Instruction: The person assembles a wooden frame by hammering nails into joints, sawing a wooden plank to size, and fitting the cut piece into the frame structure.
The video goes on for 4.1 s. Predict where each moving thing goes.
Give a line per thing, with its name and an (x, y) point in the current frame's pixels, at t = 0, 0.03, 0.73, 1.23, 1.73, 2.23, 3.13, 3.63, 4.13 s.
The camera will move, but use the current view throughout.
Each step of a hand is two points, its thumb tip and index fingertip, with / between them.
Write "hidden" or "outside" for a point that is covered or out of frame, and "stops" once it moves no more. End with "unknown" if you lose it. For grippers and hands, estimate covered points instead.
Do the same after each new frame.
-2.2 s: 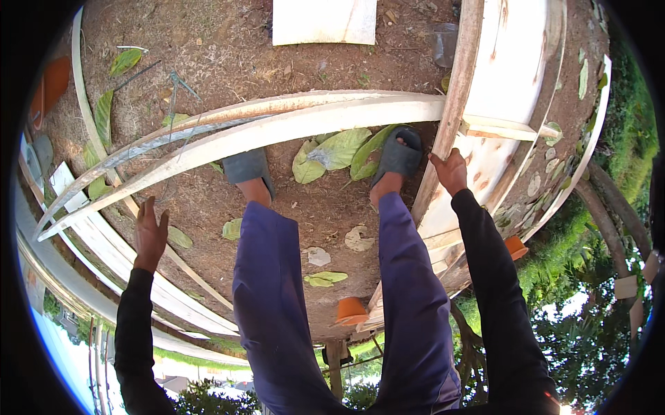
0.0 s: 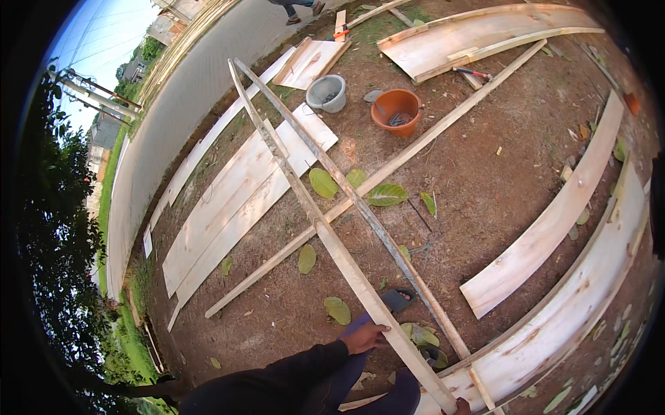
long pale wooden beam: (327, 234) (325, 236) (269, 259) (202, 247) (212, 292) (206, 265) (274, 292) (268, 317) (254, 356)
left hand: (387, 326)/(392, 325) (386, 326)/(392, 324) (262, 326)/(306, 317) (247, 367)/(271, 366) (180, 307)/(205, 305) (157, 228)/(166, 218) (222, 306)/(223, 293) (217, 328)/(224, 319) (217, 372)/(220, 356)
right hand: (460, 400)/(460, 397) (458, 403)/(458, 400) outside unknown

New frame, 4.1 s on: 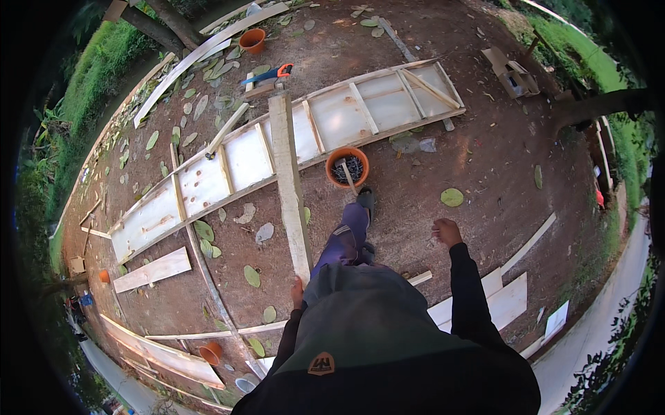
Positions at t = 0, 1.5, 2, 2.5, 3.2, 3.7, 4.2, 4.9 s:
long pale wooden beam: (301, 261) (291, 143) (270, 135) (285, 143) (279, 140) (275, 139) (281, 147) (276, 152)
short pale wooden plank: (228, 128) (228, 128) (228, 128) (230, 131) (239, 92) (266, 85) (275, 90) (268, 91)
left hand: (294, 275)/(307, 282) (286, 139)/(288, 149) (267, 125)/(264, 134) (279, 116)/(278, 125) (270, 125)/(272, 133) (259, 135)/(262, 139) stops
right hand: (434, 221)/(432, 226) (353, 4)/outside (292, 46)/(293, 44) (249, 118)/(240, 116) (253, 85)/(246, 86) (277, 63)/(267, 66) (278, 67)/(267, 70) (272, 68)/(263, 70)

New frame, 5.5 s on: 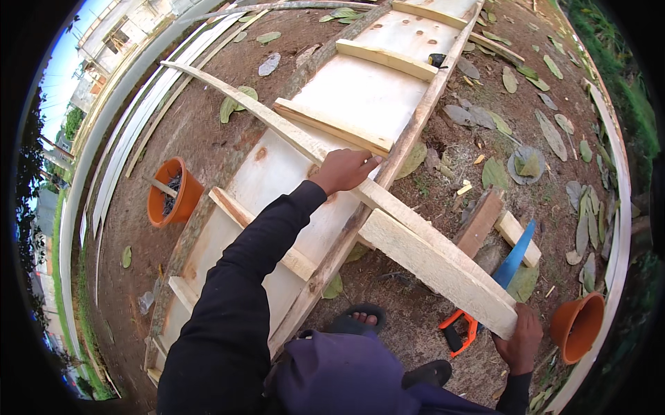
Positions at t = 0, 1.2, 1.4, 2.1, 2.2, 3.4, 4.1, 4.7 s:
long pale wooden beam: (306, 144) (286, 162) (287, 163) (313, 175) (311, 173) (311, 165) stops
short pale wooden plank: (442, 270) (466, 258) (460, 257) (455, 269) (464, 274) (426, 255) stops
left hand: (379, 162)/(368, 164) (357, 196)/(348, 194) (350, 188)/(348, 183) (341, 220)/(363, 184) (341, 222)/(364, 187) (329, 214)/(352, 183) (333, 214)/(357, 188) (331, 213)/(358, 187)
right hand: (496, 332)/(518, 307) (502, 348)/(525, 322) (503, 342)/(525, 315) (504, 307)/(527, 284) (524, 312)/(540, 295) (503, 320)/(506, 321) (501, 320)/(505, 319) (508, 317)/(510, 315)

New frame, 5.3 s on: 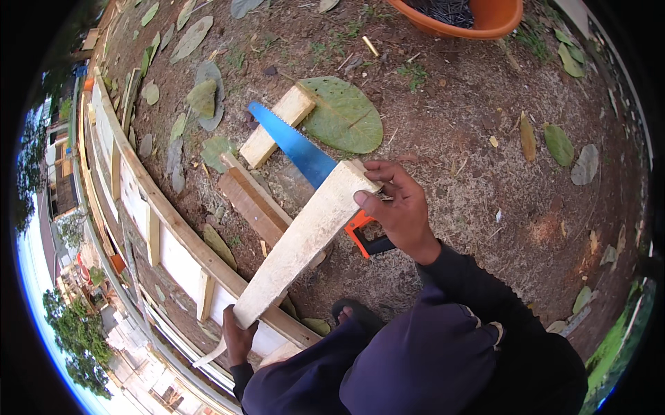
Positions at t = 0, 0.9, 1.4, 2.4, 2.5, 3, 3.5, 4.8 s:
long pale wooden beam: (219, 350) (243, 301) (244, 290) (235, 317) (234, 325) (231, 329) (241, 305) (245, 302)
short pale wooden plank: (302, 240) (293, 226) (295, 218) (268, 271) (273, 269) (279, 265) (288, 233) (343, 149)
left hand: (256, 322)/(234, 305) (249, 301)/(267, 281) (246, 291)/(256, 275) (252, 290)/(255, 277) (252, 293)/(256, 280) (249, 298)/(255, 281) (266, 255)/(271, 239) (323, 196)/(318, 177)
right hand: (359, 196)/(368, 177) (415, 110)/(410, 93) (414, 104)/(412, 81) (410, 181)/(411, 161) (396, 221)/(391, 198) (410, 234)/(395, 208) (390, 169)/(385, 155) (333, 151)/(348, 140)

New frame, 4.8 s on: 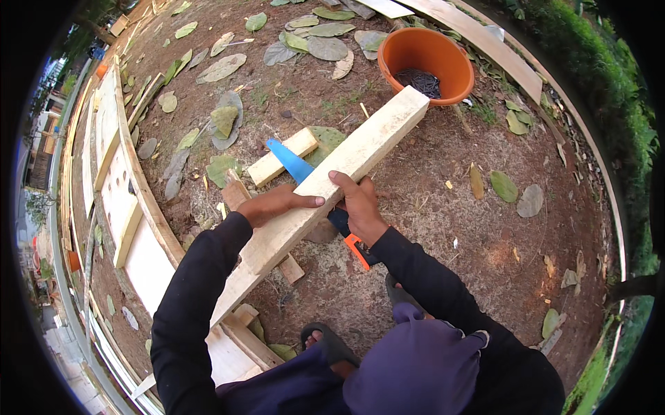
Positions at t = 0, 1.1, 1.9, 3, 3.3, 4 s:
long pale wooden beam: (226, 298) (242, 288) (237, 287) (242, 288) (239, 288) (233, 293)
short pale wooden plank: (338, 174) (315, 198) (306, 198) (312, 198) stops
hand saw with orange handle: (310, 178) (508, 274) (306, 313) (297, 309) (288, 297) (281, 294)
left hand: (322, 199)/(312, 199) (337, 203)/(335, 185) stops
right hand: (331, 173)/(339, 173) (601, 329)/(612, 280) (348, 380)/(346, 360) (319, 357)/(320, 339) (312, 347)/(313, 328) (296, 337)/(298, 317)

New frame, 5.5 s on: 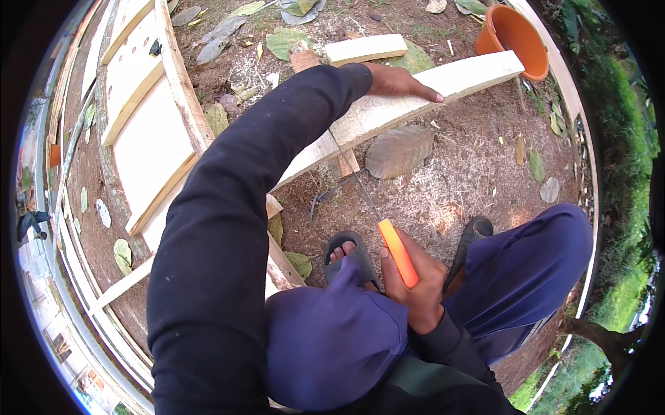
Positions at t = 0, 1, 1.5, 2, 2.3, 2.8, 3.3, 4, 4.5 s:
long pale wooden beam: (287, 172) (213, 209) (213, 209) (213, 209) (231, 193) (231, 198) (228, 198) (232, 197) (233, 193)
short pale wooden plank: (428, 89) (423, 29) (203, 45) (176, 99) stops
hand saw with orange handle: (364, 193) (360, 178) (364, 170) (390, 139) (387, 139) (373, 187) (365, 191) (350, 158) (341, 135)
left hand: (445, 104)/(421, 84) (418, 62)/(405, 19) (192, 105)/(169, 91) (298, 167)/(268, 126) (311, 181)/(286, 145) (320, 178)/(299, 138) (324, 166)/(300, 142) (323, 161)/(300, 144) (322, 158)/(300, 143)
right hand: (375, 235)/(382, 212) (387, 256)/(393, 226) (397, 255)/(404, 223) (417, 243)/(429, 209) (415, 234)/(426, 202) (412, 280)/(421, 249) (400, 274)/(406, 241) (377, 225)/(379, 195) (355, 190)/(359, 165)

